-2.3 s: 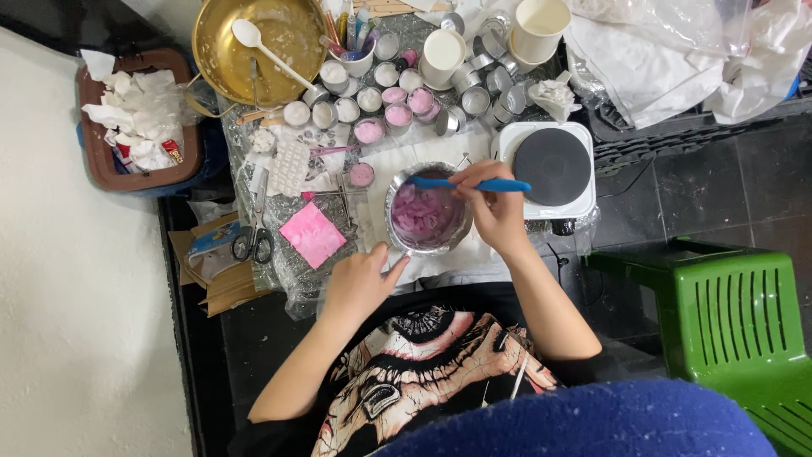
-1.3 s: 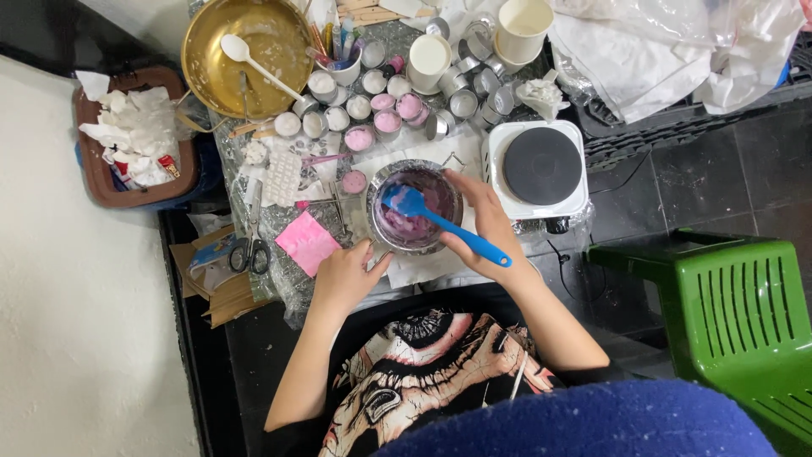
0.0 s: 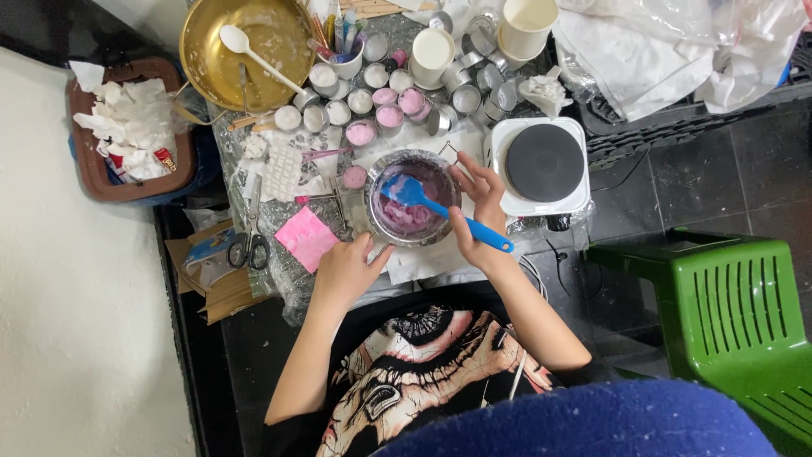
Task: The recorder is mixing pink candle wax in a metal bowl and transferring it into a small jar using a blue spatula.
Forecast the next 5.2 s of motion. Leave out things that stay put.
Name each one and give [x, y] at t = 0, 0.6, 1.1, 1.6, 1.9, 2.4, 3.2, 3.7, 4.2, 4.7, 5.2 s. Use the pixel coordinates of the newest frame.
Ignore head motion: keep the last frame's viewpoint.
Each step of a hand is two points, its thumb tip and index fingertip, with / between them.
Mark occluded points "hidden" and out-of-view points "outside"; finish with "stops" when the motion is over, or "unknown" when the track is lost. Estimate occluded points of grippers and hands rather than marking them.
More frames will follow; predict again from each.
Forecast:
blue silicone spatula: [448, 213] [448, 212] [441, 212] [469, 213] [449, 197] [431, 208] [475, 213] [481, 221] [471, 219] [451, 243] [471, 237]
right hand: [454, 206]/[475, 168] [444, 198]/[466, 166] [440, 198]/[449, 168] [447, 202]/[464, 197] [430, 197]/[434, 188] [406, 197]/[410, 210] [467, 190]/[462, 209] [472, 195]/[470, 210] [478, 192]/[454, 210] [433, 232]/[442, 236] [455, 215]/[450, 229]

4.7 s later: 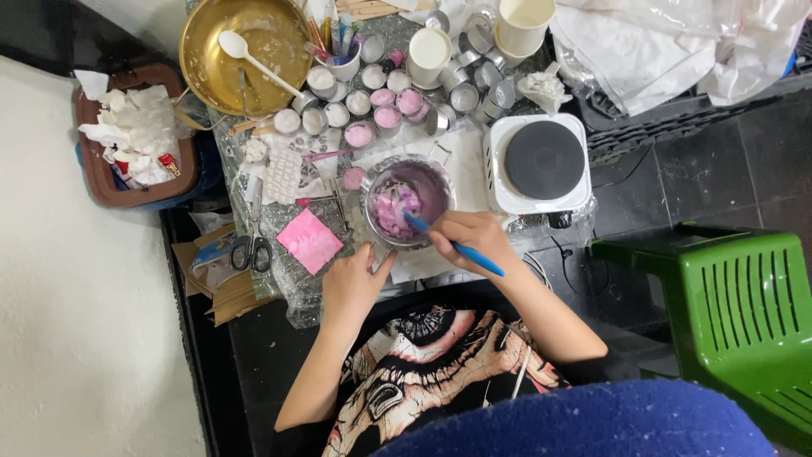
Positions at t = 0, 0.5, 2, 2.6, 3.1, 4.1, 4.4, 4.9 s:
blue silicone spatula: [452, 244] [471, 237] [473, 218] [452, 230] [462, 226] [464, 228] [462, 224] [475, 214]
small metal candle tin: [438, 119] [438, 119] [438, 119] [438, 119] [438, 119] [438, 119] [430, 106] [361, 206]
left hand: [394, 253]/[371, 261] [396, 255]/[374, 260] [403, 260]/[380, 265] [400, 257]/[376, 265] [406, 265]/[382, 272] [431, 135]/[425, 110] [432, 124]/[430, 89] [378, 221]/[360, 193]
right hand: [434, 233]/[442, 237] [454, 216]/[450, 230] [477, 194]/[459, 213] [437, 222]/[435, 223] [453, 201]/[444, 216] [454, 232]/[454, 237] [450, 226]/[451, 229] [476, 200]/[466, 208]

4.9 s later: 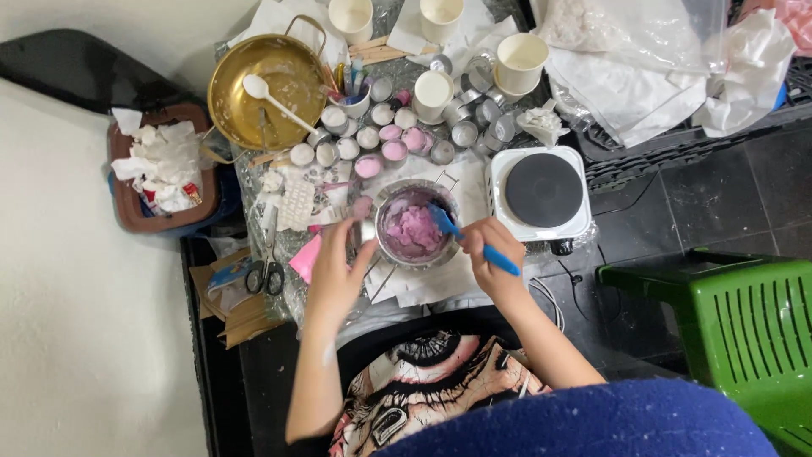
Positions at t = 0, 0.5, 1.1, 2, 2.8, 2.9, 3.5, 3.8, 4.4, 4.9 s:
blue silicone spatula: [472, 241] [455, 241] [489, 242] [488, 260] [492, 257] [480, 257] [465, 277] [469, 277] [493, 263] [465, 260]
small metal candle tin: [364, 232] [365, 270] [380, 254] [404, 228] [386, 225] stops
left hand: [381, 247]/[365, 220] [384, 275]/[355, 253] [364, 274]/[339, 251] [413, 240]/[398, 217] [381, 238]/[376, 216] [383, 241]/[379, 215] [385, 242]/[381, 213] [387, 242]/[384, 214] [379, 239]/[373, 210] [386, 238]/[383, 210]
right hand: [473, 228]/[464, 236] [466, 226]/[452, 242] [514, 235]/[497, 244] [504, 268]/[483, 265] [504, 271]/[489, 267] [490, 269]/[481, 265] [465, 283]/[469, 292] [468, 279]/[471, 292] [519, 263]/[499, 277] [463, 257]/[466, 276]

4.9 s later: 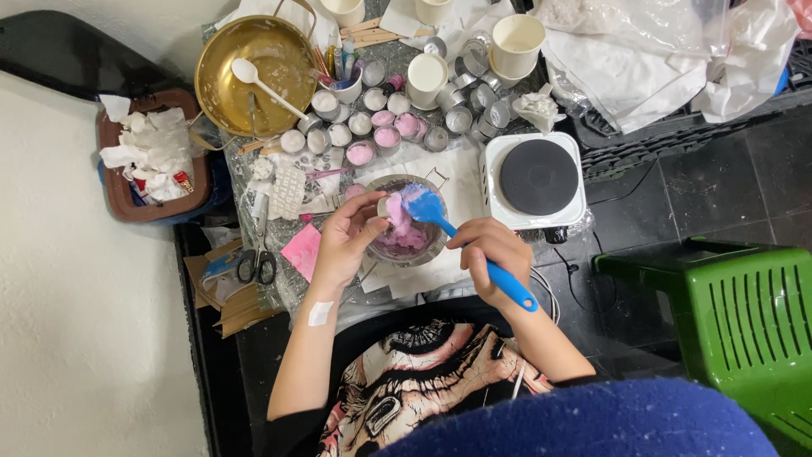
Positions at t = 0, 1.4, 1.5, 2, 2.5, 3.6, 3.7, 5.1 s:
blue silicone spatula: [468, 246] [490, 243] [487, 243] [500, 242] [496, 258] [499, 258] [499, 261] [474, 285]
left hand: [388, 224]/[384, 196] [368, 219]/[365, 190] [377, 223]/[373, 193] [381, 228]/[382, 201] [393, 232]/[379, 201] [384, 239]/[374, 203] [383, 238]/[373, 201] [396, 240]/[380, 213]
right hand: [466, 244]/[469, 262] [534, 249]/[499, 254] [529, 248]/[495, 257] [545, 243]/[509, 254] [543, 264]/[507, 277] [544, 259]/[511, 274] [544, 263]/[510, 279] [517, 316]/[480, 298]

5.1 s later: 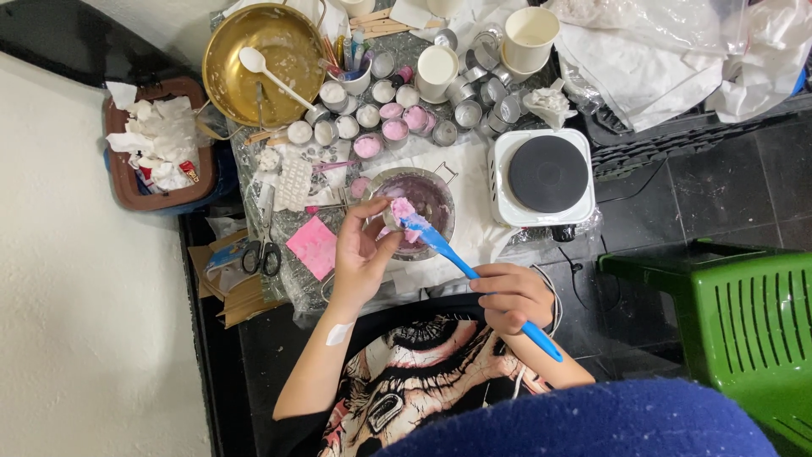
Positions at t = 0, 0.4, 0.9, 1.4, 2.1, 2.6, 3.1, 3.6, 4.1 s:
blue silicone spatula: [480, 282] [475, 283] [484, 248] [489, 237] [505, 240] [512, 237] [507, 229] [502, 248] [496, 245]
small metal candle tin: [397, 215] [399, 218] [389, 219] [378, 211] [392, 208] [400, 209] [403, 209] [394, 211] [403, 218]
left hand: [401, 235]/[385, 207] [403, 239]/[388, 212] [388, 241]/[370, 215] [374, 228]/[364, 194] [392, 232]/[374, 202] [403, 227]/[392, 201] [407, 228]/[406, 209] [397, 226]/[384, 197] [403, 235]/[397, 211]
right hand: [523, 314]/[485, 295] [512, 316]/[477, 294] [524, 254]/[487, 257] [513, 244]/[514, 232] [563, 238]/[517, 242] [574, 223]/[529, 238] [573, 205]/[531, 227] [557, 241]/[520, 258] [546, 246]/[506, 259]

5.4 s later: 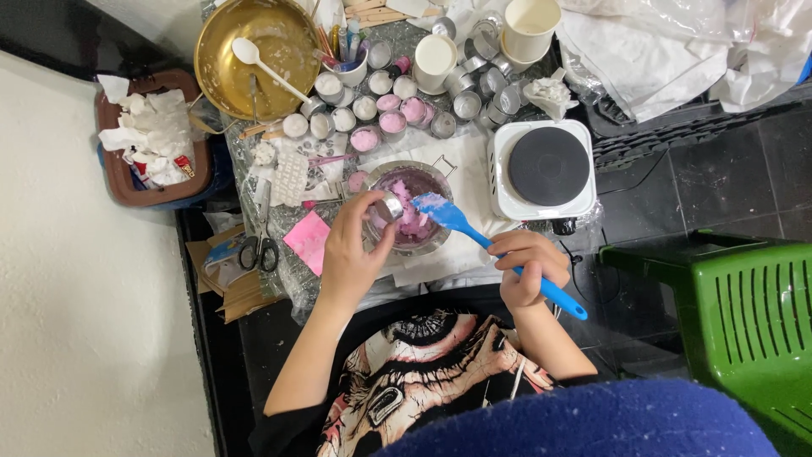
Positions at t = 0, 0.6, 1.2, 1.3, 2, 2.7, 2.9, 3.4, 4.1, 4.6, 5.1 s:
blue silicone spatula: [499, 253] [499, 243] [496, 256] [501, 250] [494, 257] [502, 236] [499, 238] [504, 235] [479, 242] stops
small metal candle tin: [388, 207] [400, 211] [394, 203] [396, 203] [392, 202] [393, 200] [390, 197] [392, 197] [376, 134] [398, 110] hidden
left hand: [393, 224]/[376, 194] [402, 228]/[393, 200] [396, 224]/[380, 194] [397, 226]/[381, 194] [387, 222]/[381, 197] [396, 224]/[374, 198] [393, 220]/[372, 197] [398, 219]/[373, 199] [383, 154]/[373, 113] [420, 123]/[395, 84] [451, 144]/[443, 119]
right hand: [531, 259]/[502, 260] [535, 244]/[502, 251] [541, 266]/[505, 270] [552, 260]/[511, 267] [534, 265]/[501, 272] [564, 225]/[519, 238] [565, 225]/[523, 241] [570, 230]/[525, 241] [481, 235]/[473, 246] [475, 241]/[469, 250] [474, 243]/[475, 248]

